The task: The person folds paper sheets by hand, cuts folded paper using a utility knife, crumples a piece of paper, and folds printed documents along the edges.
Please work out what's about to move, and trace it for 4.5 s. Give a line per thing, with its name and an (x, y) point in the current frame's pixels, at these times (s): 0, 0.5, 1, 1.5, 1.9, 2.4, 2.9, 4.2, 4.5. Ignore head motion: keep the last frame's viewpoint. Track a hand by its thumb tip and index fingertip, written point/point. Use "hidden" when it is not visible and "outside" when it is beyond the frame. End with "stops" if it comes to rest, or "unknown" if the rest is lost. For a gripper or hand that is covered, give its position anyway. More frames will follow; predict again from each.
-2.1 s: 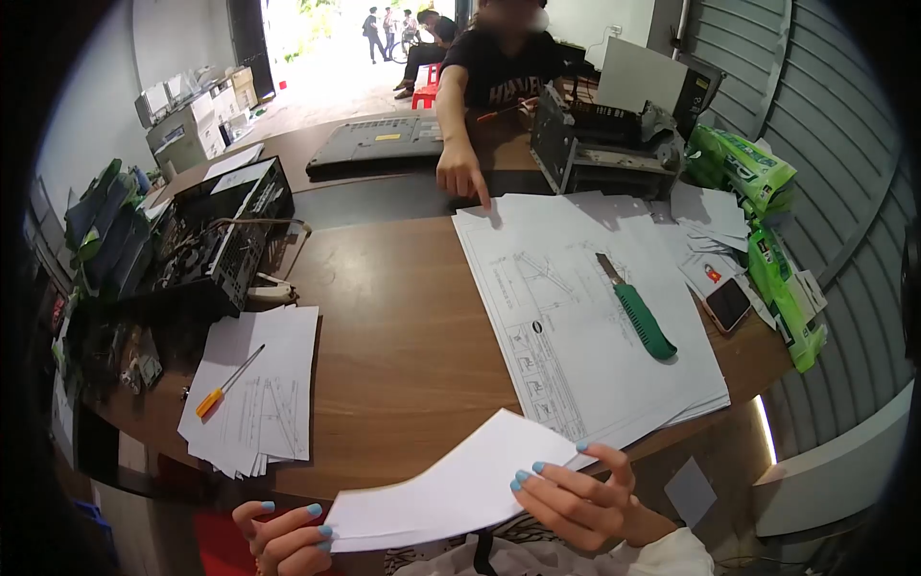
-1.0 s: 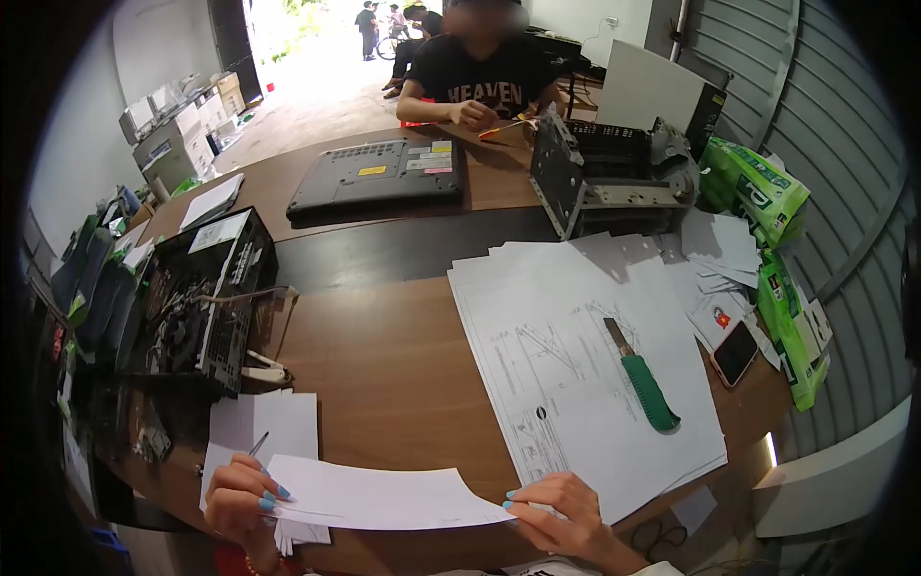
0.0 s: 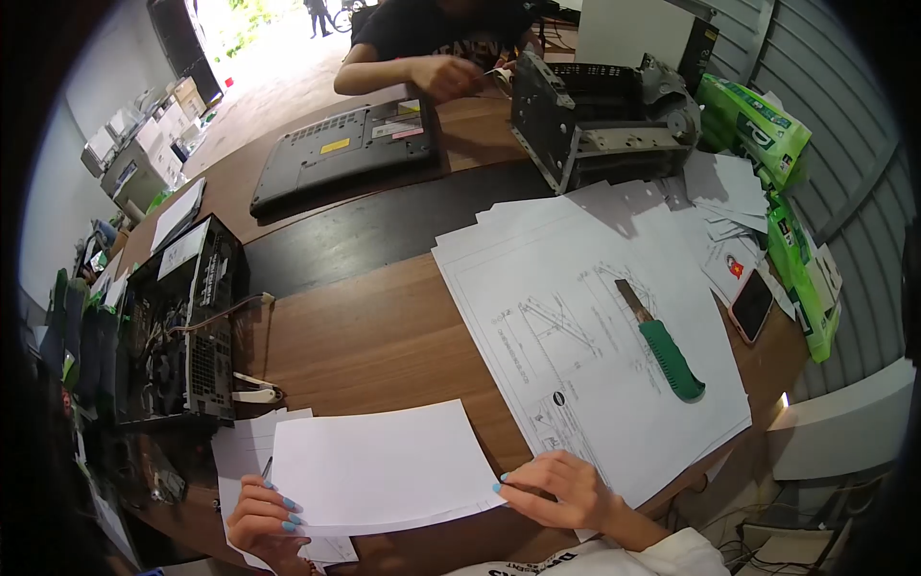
small white paper sheet: (381, 468) (388, 504) (391, 529) (199, 533) (220, 528) hidden (242, 549) (287, 549) (287, 549)
yellow and red screwdriver: (268, 467) (268, 467) (268, 467) (263, 477) (259, 485) (255, 495) (190, 528) (262, 489) (262, 489)
green utility knife: (662, 344) (662, 344) (662, 344) (662, 344) (662, 344) (662, 344) (662, 344) (722, 271) (702, 249)
large sheet with two truss drawings: (597, 338) (597, 338) (597, 338) (597, 338) (597, 338) (597, 338) (597, 338) (600, 374) (588, 386)
left hand: (320, 543)/(287, 527) (325, 544)/(293, 536) (306, 551)/(279, 549) unknown
right hand: (517, 495)/(507, 489) (521, 497)/(513, 493) (573, 470)/(577, 457) (678, 412)/(671, 400) (643, 436)/(634, 427) (256, 486)/(249, 485) (229, 568)/(219, 573) (715, 292)/(725, 294) (691, 262)/(710, 266)

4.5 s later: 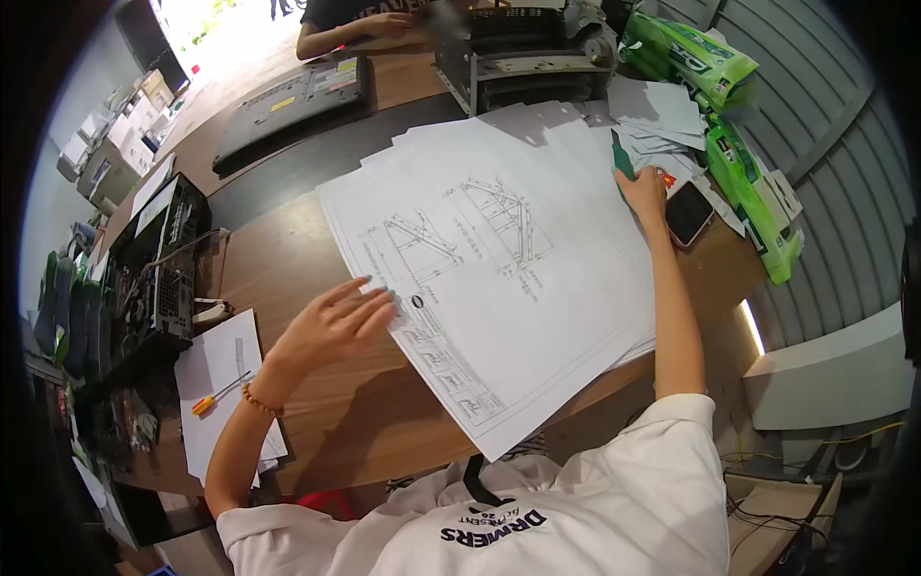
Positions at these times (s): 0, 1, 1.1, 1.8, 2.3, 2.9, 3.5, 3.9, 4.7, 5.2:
large sheet with two truss drawings: (489, 274) (313, 79) (309, 89) (228, 102) stops
large sheet with one roof truss drawing: hidden (515, 250) (515, 250) (498, 251) (386, 330) (378, 369) (401, 374) (352, 371) (351, 346) (353, 337)
left hand: (374, 323)/(388, 304) (227, 128)/(231, 131) (232, 132)/(234, 136) (259, 210)/(263, 153) (300, 393)/(315, 370) (327, 434)/(335, 406) (336, 419)/(344, 404) (282, 427)/(284, 416) (314, 437)/(309, 409) (367, 442)/(363, 426)
right hand: (611, 169)/(636, 176) (568, 320)/(572, 270) (531, 404)/(521, 347) (476, 418)/(468, 407) (449, 497)/(440, 498) (471, 519)/(458, 521) (635, 463)/(645, 444) (609, 407)/(612, 399) (431, 424)/(413, 412) (445, 409)/(427, 400)

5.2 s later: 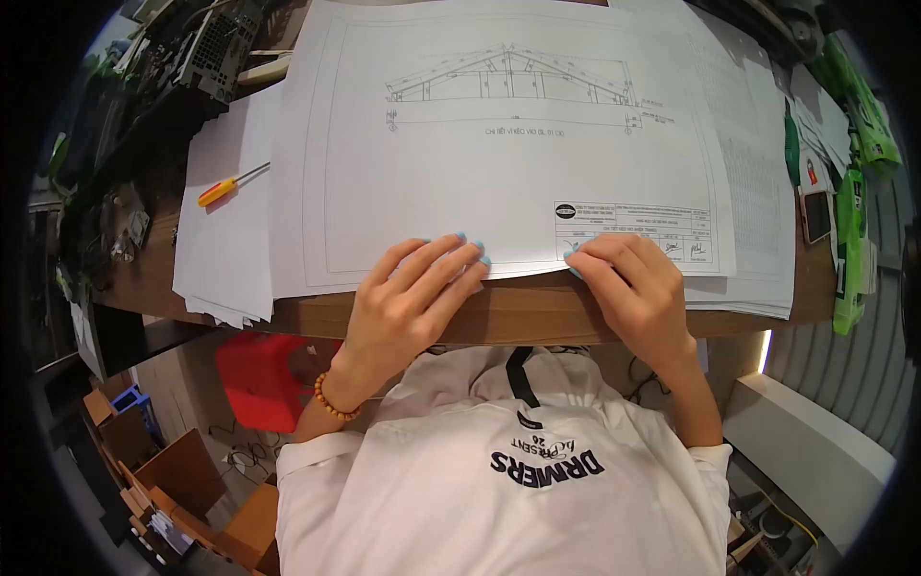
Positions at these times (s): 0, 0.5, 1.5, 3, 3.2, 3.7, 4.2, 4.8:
large sheet with one roof truss drawing: (507, 137) (531, 131) (539, 137) (546, 82) (697, 17) outside (493, 136) (498, 159)
left hand: (467, 289)/(476, 264) (431, 251)/(431, 246) (491, 250)/(517, 216) (517, 227)/(458, 205) outside (234, 112)/(271, 105) (490, 306)/(480, 279) (456, 320)/(465, 298)
right hand: (596, 278)/(587, 258) (600, 248)/(600, 241) (595, 235)/(596, 223) (672, 221)/(685, 215) (808, 246)/(867, 260) (632, 280)/(722, 147) (736, 203)/(792, 154) (628, 293)/(617, 267)

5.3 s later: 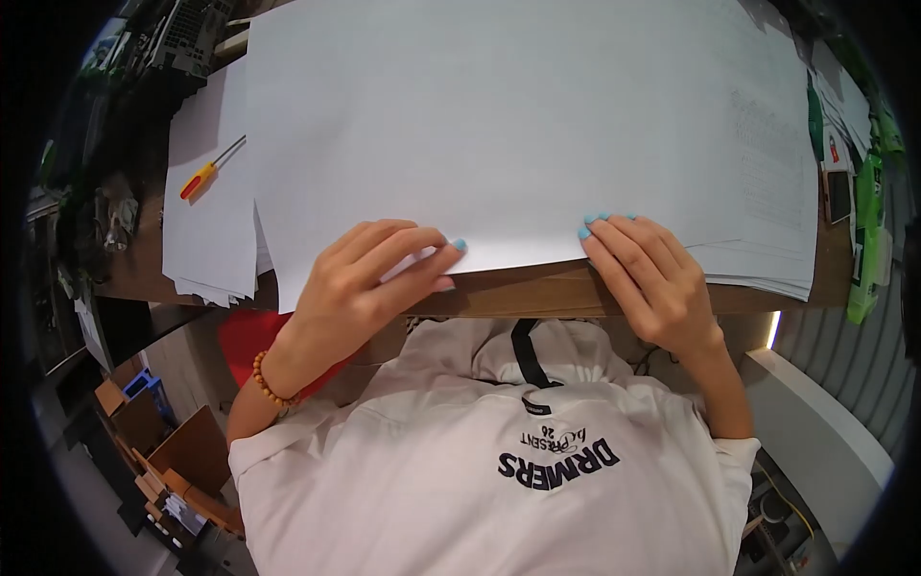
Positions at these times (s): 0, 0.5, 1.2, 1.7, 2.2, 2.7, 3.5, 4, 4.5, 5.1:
large sheet with one roof truss drawing: (482, 115) (490, 111) (479, 118) (502, 112) (522, 88) (553, 90) (531, 105) (556, 105) (538, 101) (487, 80)
left hand: (431, 274)/(451, 244) (413, 229)/(403, 229) (403, 243)/(366, 256) (396, 229)/(374, 231) (413, 272)/(473, 256) (418, 272)/(471, 255) (414, 264)/(465, 255) (421, 269)/(466, 256) (416, 272)/(466, 255) (460, 314)/(425, 248)
right hand: (612, 264)/(603, 238) (592, 213)/(612, 206) (590, 214)/(621, 205) (593, 221)/(623, 205) (635, 202)/(686, 148) (746, 199)/(781, 167) (587, 312)/(602, 233) (707, 273)/(716, 170) (645, 283)/(677, 210) (539, 303)/(547, 234)

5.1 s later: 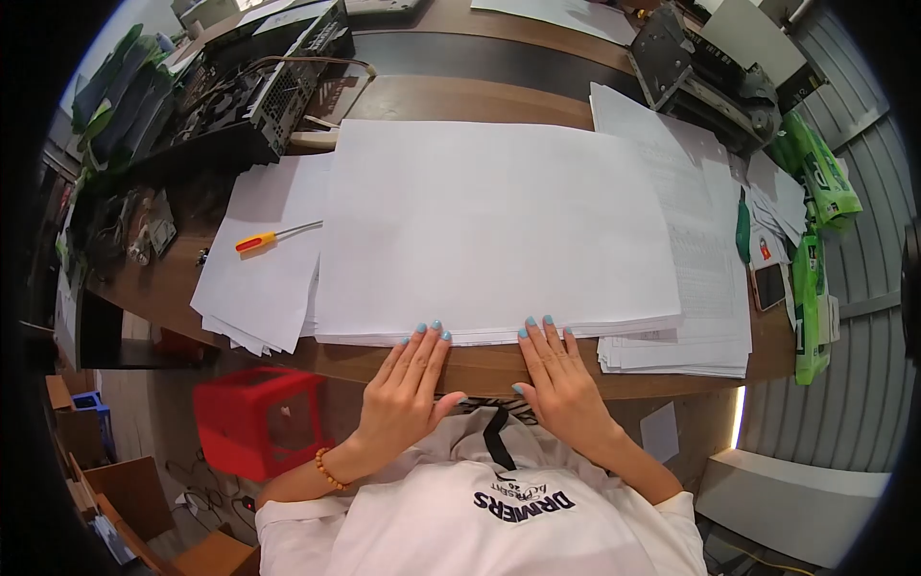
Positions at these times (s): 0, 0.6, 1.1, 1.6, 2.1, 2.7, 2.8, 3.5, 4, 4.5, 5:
large sheet with one roof truss drawing: (497, 230) (454, 242) (454, 250) (502, 243) (570, 301) (481, 345) (483, 342) (486, 331) (499, 319) (502, 321) (496, 310)
left hand: (460, 391)/(441, 340) (403, 393)/(370, 345) (367, 382)/(331, 349) (457, 348)/(465, 335) (492, 72)/(457, 35) (434, 205)/(444, 199) (438, 209)/(445, 203) (444, 213)/(460, 205) (435, 209)/(447, 201) (411, 223)/(435, 204) (378, 225)/(386, 214)
right hand: (516, 389)/(526, 337) (533, 377)/(525, 335) (543, 371)/(532, 336) (561, 349)/(555, 325) (765, 199)/(745, 191) (519, 213)/(515, 210) (521, 212)/(519, 210) (537, 213)/(537, 208) (576, 207)/(578, 204) (604, 217)/(602, 214) (606, 223)/(602, 213)

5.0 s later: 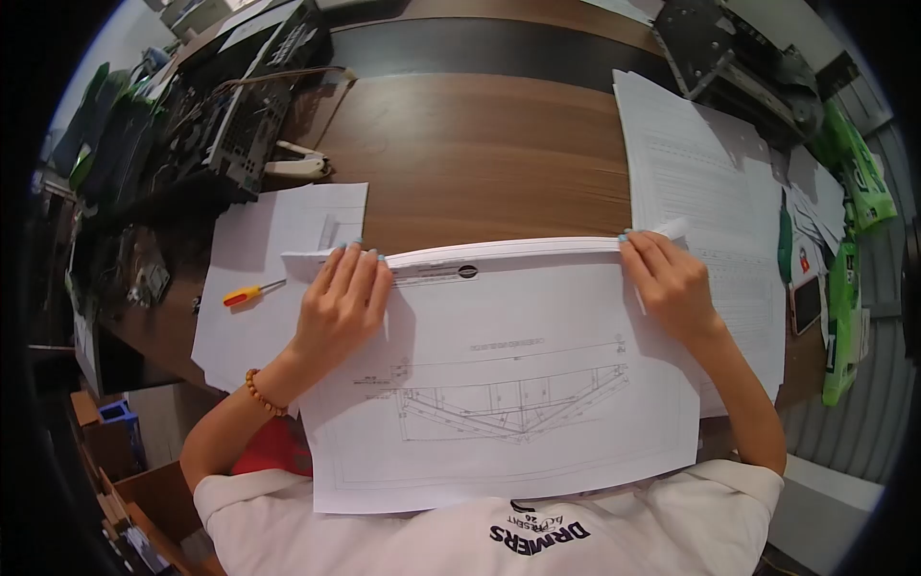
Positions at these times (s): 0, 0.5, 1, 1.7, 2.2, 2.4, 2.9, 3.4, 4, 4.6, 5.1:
large sheet with one roof truss drawing: (504, 374) (501, 373) (498, 380) (507, 389) (547, 400) (631, 437) (655, 451) (634, 428) (574, 386) (571, 374) (603, 351)
left hand: (367, 275)/(374, 261) (337, 265)/(346, 255) (315, 290)/(321, 272) (377, 262)/(378, 222) (641, 288)/(644, 273) (689, 335)/(710, 316) (737, 377)/(755, 364) (729, 343)/(748, 335) (696, 292)/(704, 275) (628, 263)/(621, 248) (562, 211)/(557, 196)
right hand: (637, 257)/(633, 248) (682, 246)/(672, 237) (680, 268)/(675, 256) (691, 293)/(677, 268) (722, 269)/(733, 234) (771, 332)/(790, 281) (775, 397)/(798, 376) (765, 365)/(774, 349) (749, 317)/(750, 299) (781, 312)/(784, 299) (794, 273)/(790, 264)

